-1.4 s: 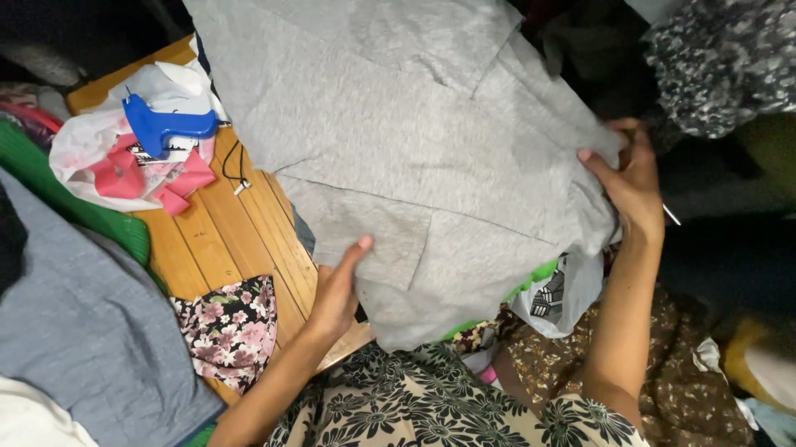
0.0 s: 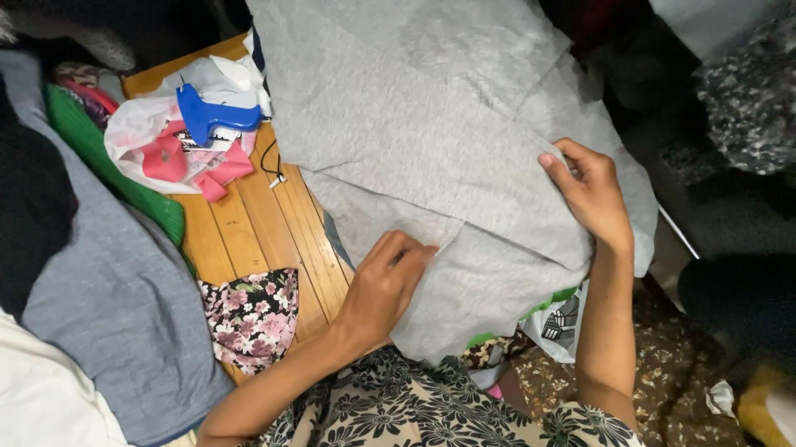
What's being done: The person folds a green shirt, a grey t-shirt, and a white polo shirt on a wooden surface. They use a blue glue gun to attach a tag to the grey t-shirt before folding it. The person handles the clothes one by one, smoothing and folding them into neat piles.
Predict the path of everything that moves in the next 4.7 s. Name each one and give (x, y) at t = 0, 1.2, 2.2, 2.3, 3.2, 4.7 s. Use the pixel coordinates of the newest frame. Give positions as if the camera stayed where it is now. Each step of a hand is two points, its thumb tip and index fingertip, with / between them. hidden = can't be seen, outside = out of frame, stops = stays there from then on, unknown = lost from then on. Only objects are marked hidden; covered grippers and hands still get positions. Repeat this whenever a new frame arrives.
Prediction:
grey t-shirt: (448, 161) (422, 148) stops
left hand: (426, 259)/(432, 260) (423, 191)/(397, 139) (217, 239)/(166, 198) (187, 248)/(130, 210) outside outside
right hand: (545, 155)/(540, 161) (462, 149)/(481, 105) (310, 184)/(329, 126) (271, 190)/(286, 133) outside outside

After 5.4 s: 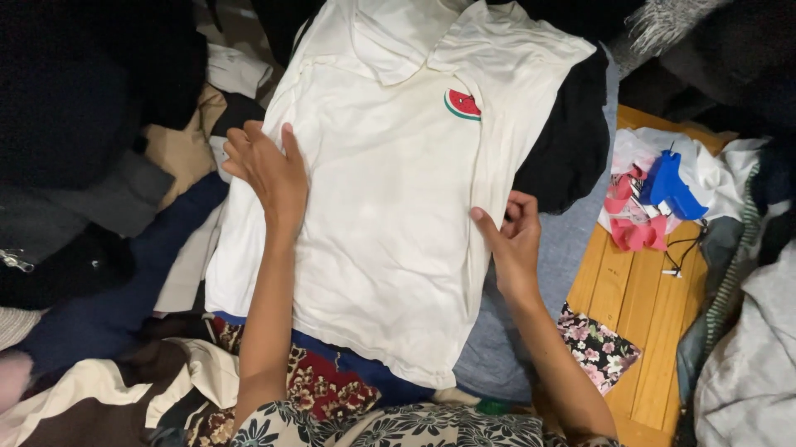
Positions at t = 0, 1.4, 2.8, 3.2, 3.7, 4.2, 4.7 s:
white polo shirt with watermelon patch: (383, 192) (438, 200) (571, 239) (635, 272) (677, 308) (648, 309) (623, 322)
left hand: (282, 128)/(267, 130) (321, 162)/(285, 142) (453, 223)/(469, 214) (564, 254)/(551, 245) (596, 269)/(583, 265) (598, 289)/(576, 298) (611, 305)/(577, 284)
right hand: (478, 209)/(504, 193) (616, 236)/(605, 220) (789, 303)/(781, 278) outside outside (791, 332)/(756, 333) (692, 326)/(673, 345)

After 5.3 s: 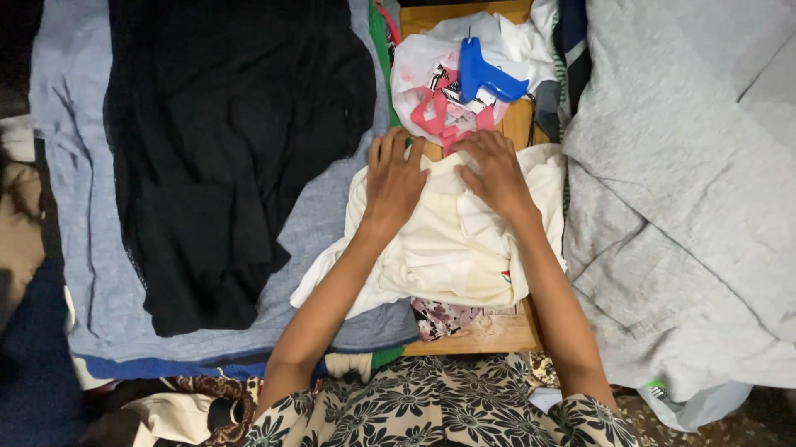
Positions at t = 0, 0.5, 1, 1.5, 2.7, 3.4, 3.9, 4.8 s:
left hand: (423, 170)/(420, 142) (410, 145)/(422, 143) (428, 160)/(406, 172) (409, 161)/(411, 148) (417, 157)/(426, 162) (421, 178)/(431, 148) (418, 173)/(430, 150) (416, 156)/(411, 147)
right hand: (460, 168)/(454, 150) (475, 137)/(472, 140) (483, 141)/(478, 142) (514, 129)/(505, 133) (431, 176)/(430, 169) (430, 175)/(430, 169) (426, 179)/(430, 179) (510, 132)/(507, 134)

